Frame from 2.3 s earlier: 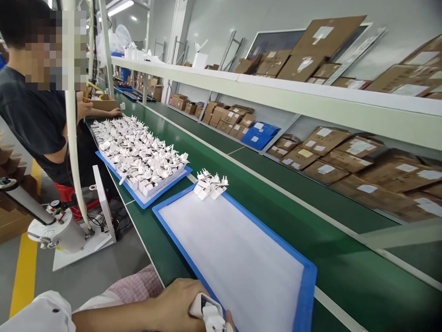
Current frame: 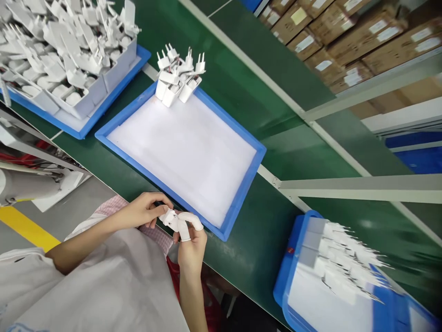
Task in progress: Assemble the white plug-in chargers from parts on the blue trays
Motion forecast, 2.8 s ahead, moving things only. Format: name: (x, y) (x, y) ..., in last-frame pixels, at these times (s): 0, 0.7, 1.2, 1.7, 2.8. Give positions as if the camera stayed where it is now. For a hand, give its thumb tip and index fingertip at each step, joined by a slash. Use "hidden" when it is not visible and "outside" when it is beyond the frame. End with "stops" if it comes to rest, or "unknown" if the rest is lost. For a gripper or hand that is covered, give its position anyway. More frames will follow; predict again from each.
white plug-in charger: (170, 219) (175, 229) (181, 250) (230, 256) (318, 309)
right hand: (180, 219)/(176, 219) (181, 241)/(180, 232) (177, 256)/(193, 246) (238, 261)/(231, 251) (315, 311)/(318, 313)

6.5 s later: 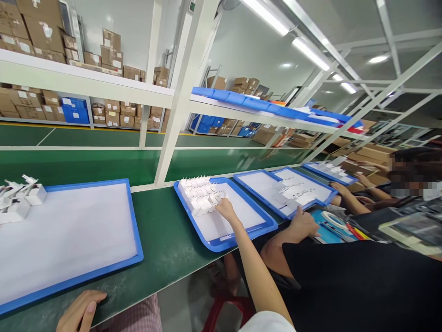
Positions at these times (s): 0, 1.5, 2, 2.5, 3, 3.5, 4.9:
white plug-in charger: (215, 200) (208, 207) stops
white plug-in charger: (17, 209) (17, 209) (17, 209) (37, 252) (72, 326) (97, 327) (94, 311)
right hand: (215, 207)/(215, 201) (225, 188)/(232, 177) (72, 253)/(69, 237) unknown

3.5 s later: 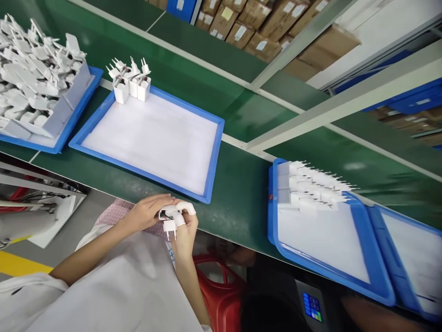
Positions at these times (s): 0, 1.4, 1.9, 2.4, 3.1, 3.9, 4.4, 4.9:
white plug-in charger: (170, 218) (168, 207) (168, 210) (169, 204) (167, 207) (168, 211) (170, 213) (166, 211)
left hand: (167, 213)/(175, 202) (162, 206)/(165, 202) (161, 207)/(166, 200) (166, 211)/(166, 200) (166, 210)/(166, 201) (168, 194)/(173, 203) (170, 200)/(173, 202) (169, 197)/(170, 203)
right hand: (172, 210)/(175, 208) (177, 202)/(178, 199) (157, 217)/(183, 204) (170, 202)/(170, 194) (169, 211)/(165, 201) (178, 207)/(173, 200) (180, 204)/(178, 205) (166, 214)/(169, 202)

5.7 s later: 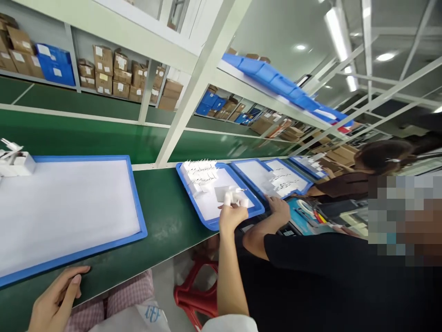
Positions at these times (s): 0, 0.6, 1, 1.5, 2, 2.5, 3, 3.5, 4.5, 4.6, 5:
white plug-in charger: (183, 216) (214, 187) (209, 189) (202, 192) stops
white plug-in charger: (25, 164) (25, 164) (25, 164) (30, 169) (74, 301) (85, 306) (84, 303) (85, 302) (83, 299) (79, 298) (79, 293)
left hand: (80, 276)/(84, 270) (81, 278)/(88, 272) (80, 281)/(90, 276) (71, 283)/(88, 281) (79, 298)/(68, 268) (87, 298)/(94, 267) (90, 298)/(93, 266) (93, 298)/(93, 266) (85, 298)/(90, 286) (81, 298)/(89, 284) (82, 299)/(85, 286)

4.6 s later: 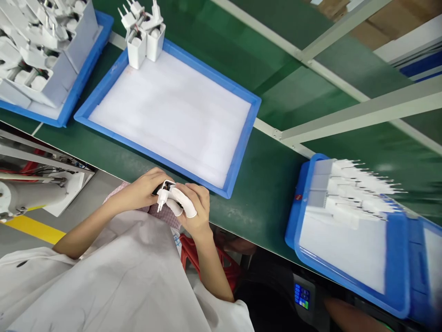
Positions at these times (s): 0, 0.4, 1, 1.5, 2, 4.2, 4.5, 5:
left hand: (163, 192)/(173, 189) (166, 194)/(170, 188) (166, 193)/(164, 182) (166, 194)/(165, 187) (165, 196)/(165, 185) (156, 178)/(162, 182) (177, 185)/(177, 194) (177, 186)/(176, 191)
right hand: (168, 200)/(172, 187) (175, 184)/(174, 184) (174, 184)/(175, 180) (177, 196)/(177, 192) (172, 200)/(165, 189) unknown

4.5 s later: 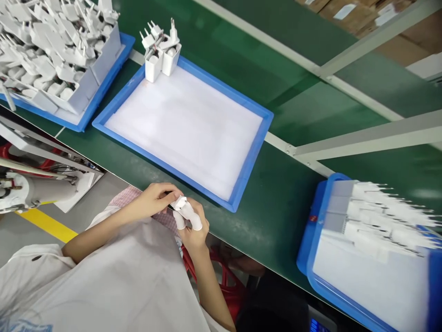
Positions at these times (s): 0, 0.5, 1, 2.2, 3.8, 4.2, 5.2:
white plug-in charger: (179, 203) (178, 202) (184, 207) (195, 229) (417, 262) (426, 260) hidden
left hand: (181, 193)/(181, 202) (182, 194)/(181, 199) (166, 190)/(172, 193) (201, 249)/(214, 215) (184, 195)/(188, 195) (185, 196)/(191, 198) (178, 189)/(188, 175)
right hand: (178, 210)/(180, 202) (178, 210)/(182, 202) (186, 214)/(189, 207) (198, 212)/(180, 215) (393, 259)/(408, 245) (412, 282)/(418, 264) unknown

